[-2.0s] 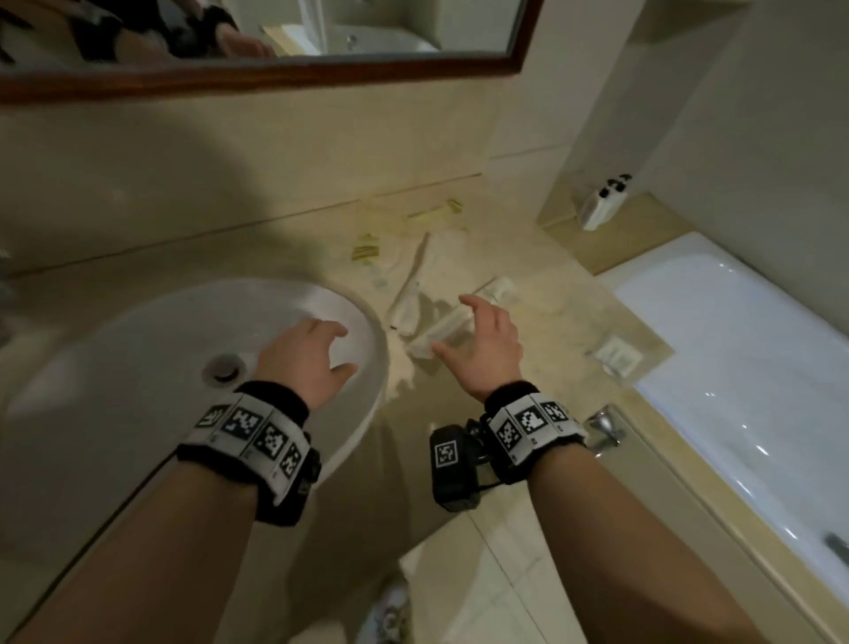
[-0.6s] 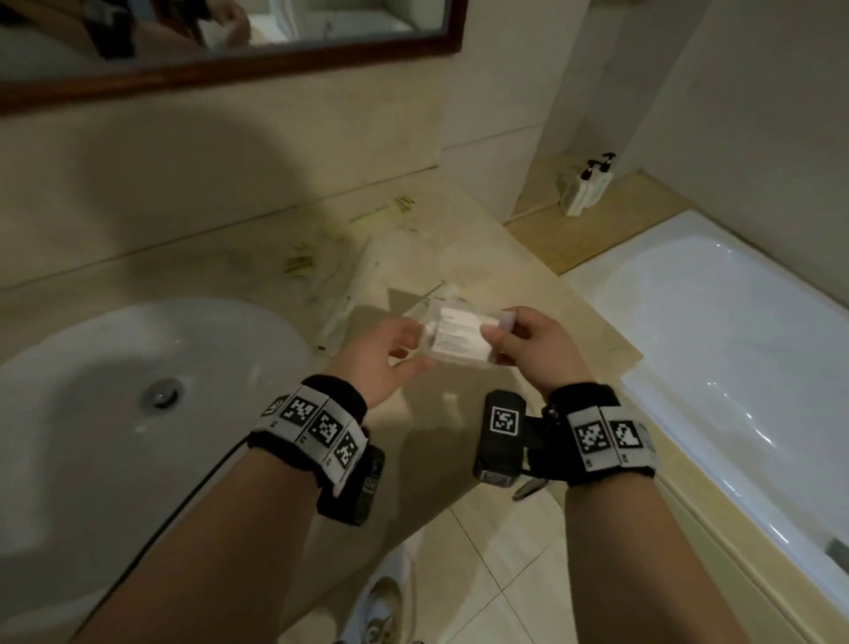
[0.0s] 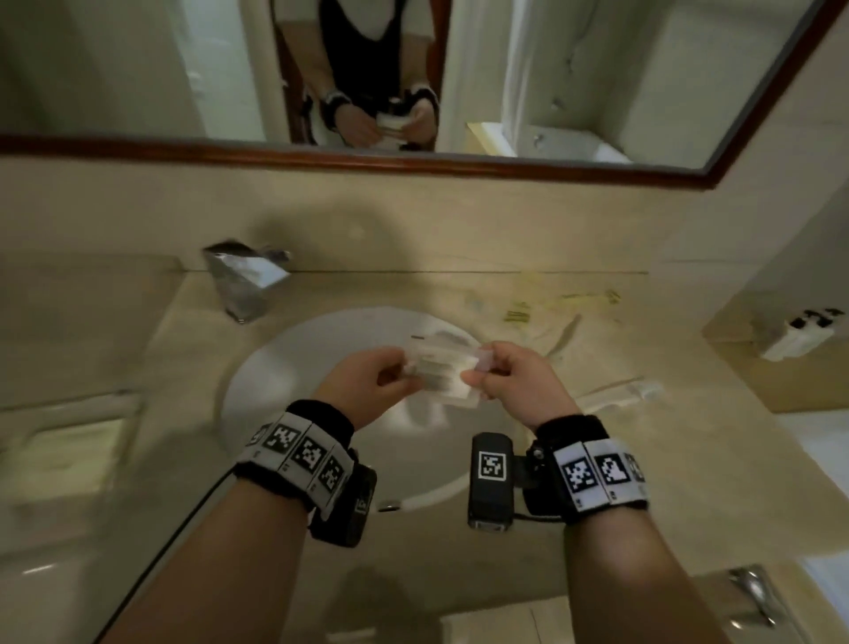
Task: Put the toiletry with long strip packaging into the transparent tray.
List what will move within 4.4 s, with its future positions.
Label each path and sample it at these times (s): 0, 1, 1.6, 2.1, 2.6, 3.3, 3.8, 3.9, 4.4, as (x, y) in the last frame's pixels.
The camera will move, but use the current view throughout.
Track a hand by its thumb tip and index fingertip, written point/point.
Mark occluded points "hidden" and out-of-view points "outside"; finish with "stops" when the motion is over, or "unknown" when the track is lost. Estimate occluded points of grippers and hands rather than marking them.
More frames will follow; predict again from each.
small translucent white packet: (443, 370) (22, 497) (46, 502) (56, 510) stops
long white toiletry packet: (562, 339) (562, 339) (562, 339) (562, 339) (562, 339) (552, 360) (538, 369) (536, 360) (485, 353)
left hand: (428, 380)/(414, 390) outside outside/(28, 455) (45, 435)/(68, 422) (287, 382)/(295, 365) (495, 356)/(491, 347) (516, 374)/(504, 357) (519, 375)/(502, 344) (461, 339)/(452, 343)
right hand: (464, 377)/(474, 375) (58, 470)/(78, 457) (85, 480)/(100, 453) (117, 449)/(138, 413) (337, 381)/(356, 356) (573, 354)/(547, 336) (556, 364)/(557, 360) (551, 362)/(551, 357) (499, 347)/(498, 354)

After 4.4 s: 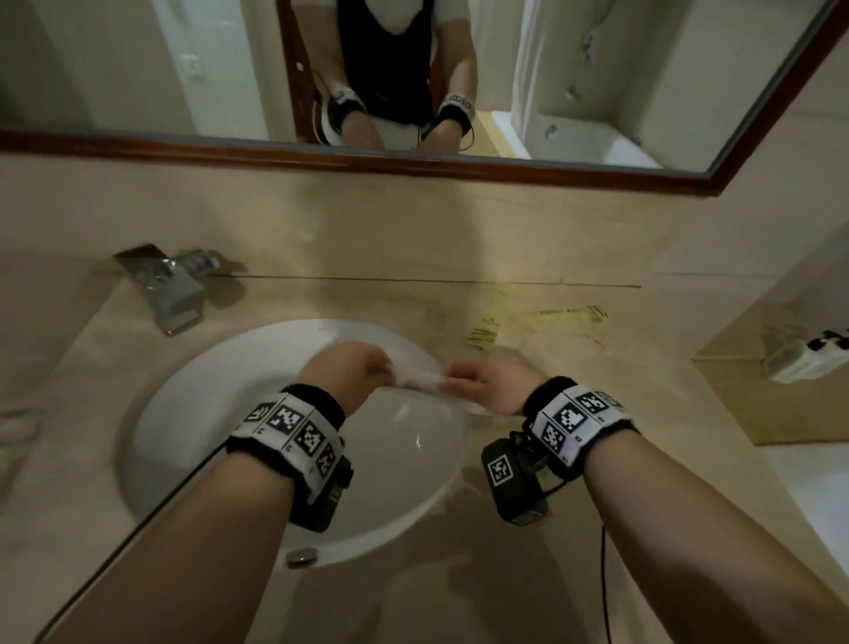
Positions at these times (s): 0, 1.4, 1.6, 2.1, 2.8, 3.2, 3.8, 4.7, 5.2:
long white toiletry packet: (427, 384) outside outside outside outside stops
long white toiletry packet: (517, 455) (517, 455) (517, 455) (517, 455) (517, 455) (517, 455) (541, 450) (509, 453) (485, 446)
left hand: (392, 370)/(386, 372) outside outside outside outside (59, 454)/(84, 447) (402, 427)/(406, 414) (479, 433)/(467, 409) (438, 424)/(442, 414)
right hand: (437, 381)/(439, 387) outside outside outside outside (175, 432)/(193, 434) (525, 449)/(520, 408) (493, 449)/(496, 439) (556, 460)/(551, 450)

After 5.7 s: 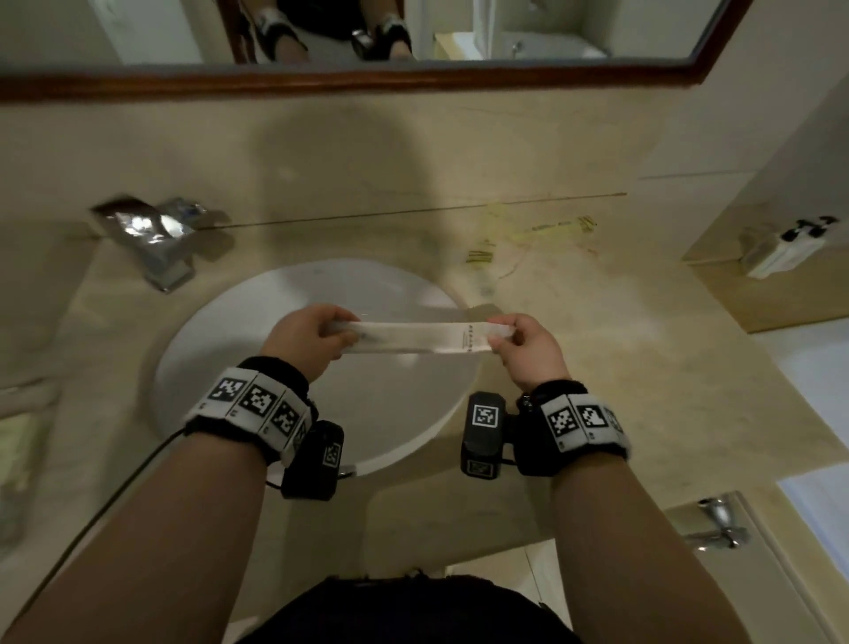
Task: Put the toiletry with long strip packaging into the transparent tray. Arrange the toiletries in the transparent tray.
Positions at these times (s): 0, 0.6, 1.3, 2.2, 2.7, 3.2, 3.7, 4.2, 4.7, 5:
long white toiletry packet: (415, 337) (92, 397) outside outside outside outside stops
long yellow toiletry packet: (486, 239) (486, 239) (486, 239) (486, 239) (486, 239) (486, 239) (486, 239) (486, 239) (489, 226) (492, 220)
left hand: (353, 329)/(356, 320) outside outside outside outside outside (105, 351)/(116, 313) (350, 296)/(351, 273) (418, 258)/(413, 243) (420, 266)/(414, 254)
right hand: (492, 334)/(488, 321) (185, 372)/(182, 362) outside outside outside outside (214, 354)/(213, 359) (464, 278)/(474, 276) (474, 254)/(500, 238) (494, 255)/(503, 248)

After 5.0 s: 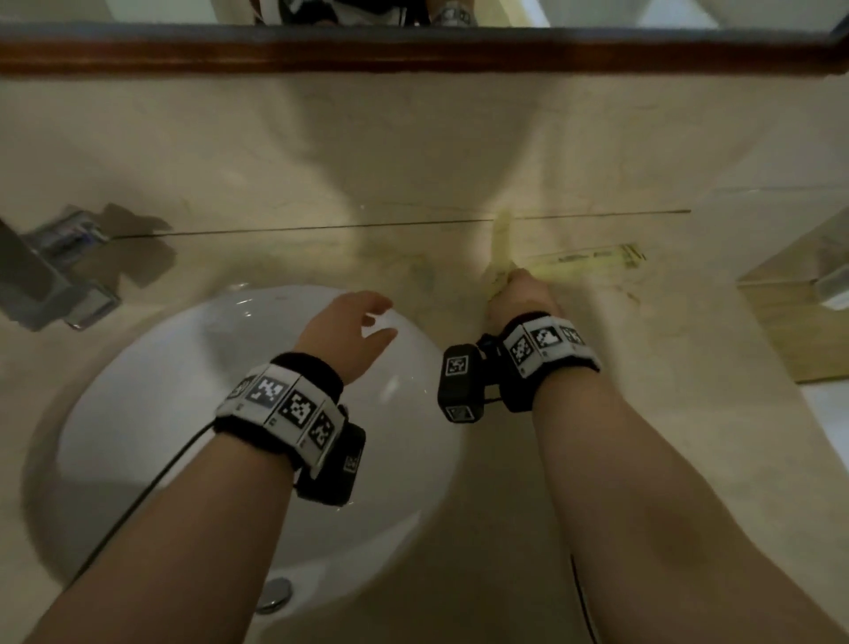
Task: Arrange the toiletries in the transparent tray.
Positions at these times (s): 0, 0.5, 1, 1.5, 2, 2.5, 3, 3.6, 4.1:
long yellow toiletry packet: (501, 248) (421, 341) (360, 326) (277, 340) (50, 369) (16, 402) (56, 428) (85, 401) (85, 401)
left hand: (393, 324)/(389, 301) (368, 371)/(352, 315) (266, 410)/(275, 379) (35, 443)/(76, 421) outside outside outside outside (9, 419)/(42, 380)
right hand: (498, 299)/(512, 285) (480, 329)/(447, 318) (396, 363)/(365, 345) (176, 416)/(179, 423) outside outside outside outside (148, 412)/(184, 365)

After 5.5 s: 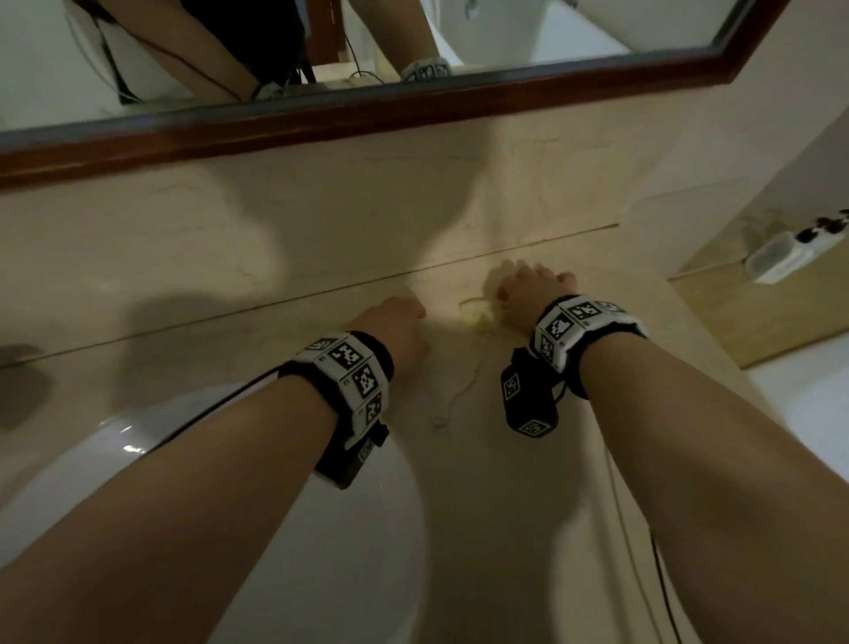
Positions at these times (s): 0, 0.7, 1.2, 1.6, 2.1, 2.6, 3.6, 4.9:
long yellow toiletry packet: (494, 309) (369, 361) outside outside outside outside outside outside
left hand: (427, 341)/(419, 310) (305, 350)/(303, 335) outside outside outside outside outside outside
right hand: (502, 308)/(500, 293) (420, 369)/(425, 346) (121, 454)/(139, 457) outside outside outside outside outside

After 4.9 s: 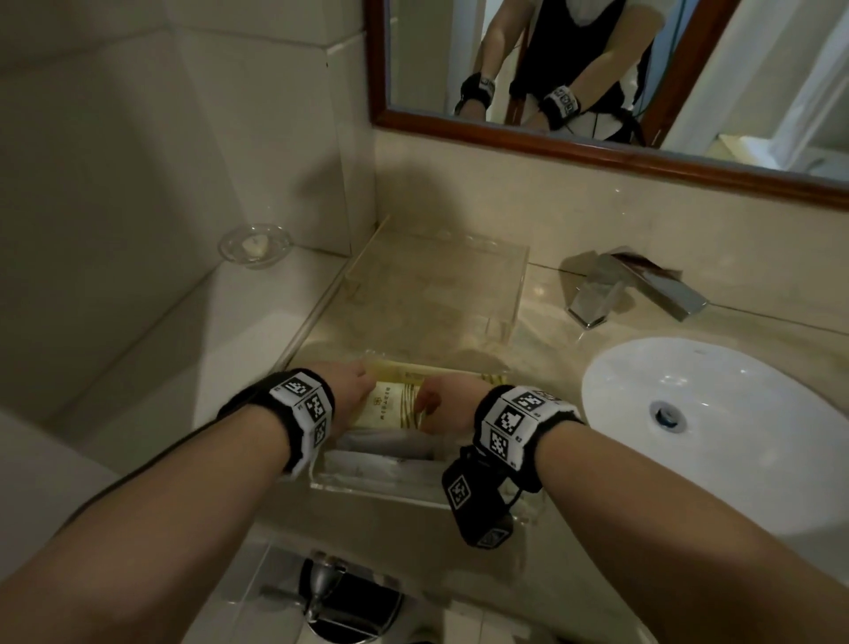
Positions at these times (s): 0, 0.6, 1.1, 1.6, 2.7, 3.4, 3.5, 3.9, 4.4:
small yellow packet: (387, 405) (406, 400) hidden hidden (399, 403) (395, 399) (402, 400) (408, 406) (422, 401)
left hand: (336, 426)/(361, 391) (392, 397)/(410, 375) (456, 408)/(445, 400) (455, 430)/(454, 403) (414, 375)/(406, 375) (375, 384)/(379, 367) (390, 390)/(393, 381) (396, 419)/(389, 414) (419, 423)/(419, 418)
right hand: (427, 418)/(417, 407) (474, 430)/(437, 417) (507, 416)/(501, 395) (524, 455)/(503, 412) (473, 399)/(472, 380) (427, 394)/(428, 395) (441, 413)/(439, 412) (447, 441)/(440, 432) (500, 436)/(497, 428)

